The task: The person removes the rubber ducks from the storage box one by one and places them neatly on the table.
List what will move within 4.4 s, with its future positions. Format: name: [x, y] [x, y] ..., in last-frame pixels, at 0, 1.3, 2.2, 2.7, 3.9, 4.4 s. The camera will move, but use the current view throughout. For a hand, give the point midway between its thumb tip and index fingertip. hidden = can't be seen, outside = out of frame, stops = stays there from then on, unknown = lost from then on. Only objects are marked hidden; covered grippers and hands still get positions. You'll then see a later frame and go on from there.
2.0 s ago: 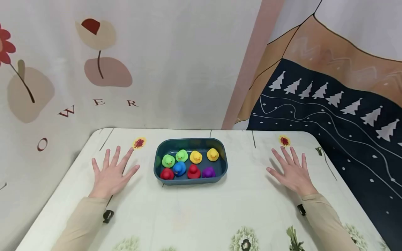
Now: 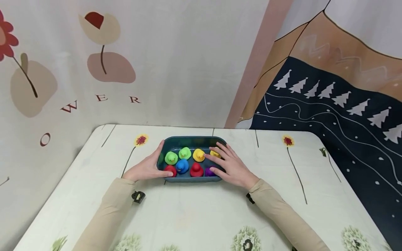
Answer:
red rubber duck: [197, 170] [195, 170] [197, 170] [196, 170] [206, 167] [221, 165]
right hand: [202, 163] [188, 169] [191, 170] [190, 170] [201, 166] [216, 164]

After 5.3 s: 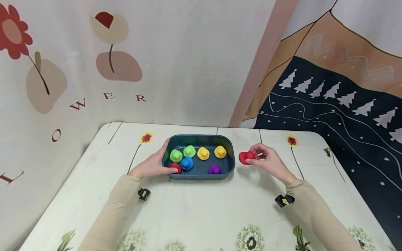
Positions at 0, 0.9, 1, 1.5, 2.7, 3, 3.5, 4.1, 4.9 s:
red rubber duck: [246, 158] [261, 158] [259, 159] [247, 156] [243, 155] stops
right hand: [243, 156] [258, 157] [256, 157] [244, 155] [242, 152] [243, 150] [234, 151] [222, 151] [203, 152]

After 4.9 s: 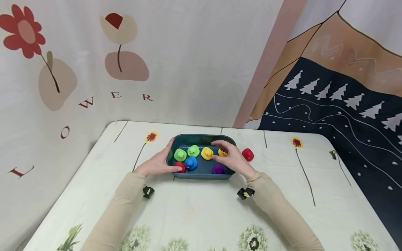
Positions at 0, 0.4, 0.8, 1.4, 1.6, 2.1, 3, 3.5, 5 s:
yellow rubber duck: [207, 153] [207, 153] [207, 153] [205, 157] [204, 159] [204, 157] [220, 153] [231, 151] [257, 152]
right hand: [207, 151] [203, 149] [201, 152] [200, 157] [199, 158] [199, 155] [215, 150] [227, 148] [255, 149]

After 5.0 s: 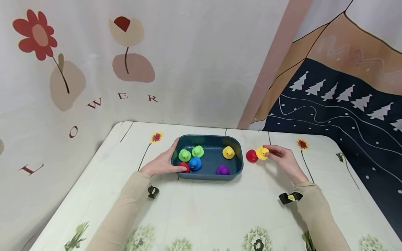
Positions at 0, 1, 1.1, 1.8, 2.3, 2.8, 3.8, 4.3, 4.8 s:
right hand: [260, 150] [264, 155] [264, 155] [264, 156] [266, 151] [257, 153] [230, 159] [223, 162] [218, 164]

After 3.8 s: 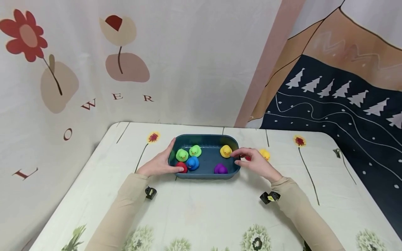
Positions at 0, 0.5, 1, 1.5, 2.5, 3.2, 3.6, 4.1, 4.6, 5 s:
purple rubber duck: [220, 169] [220, 169] [220, 169] [217, 169] [208, 169] [208, 165] [216, 162] [224, 160] [235, 158] [243, 158]
right hand: [228, 159] [220, 162] [215, 164] [209, 167] [201, 169] [202, 164] [211, 161] [219, 160] [230, 156] [239, 155]

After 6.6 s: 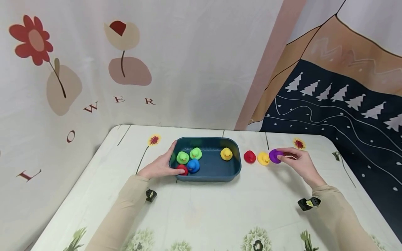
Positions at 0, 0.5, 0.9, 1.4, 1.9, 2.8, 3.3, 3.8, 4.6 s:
right hand: [273, 153] [275, 154] [276, 154] [274, 156] [277, 155] [272, 151] [262, 150] [249, 154] [219, 163]

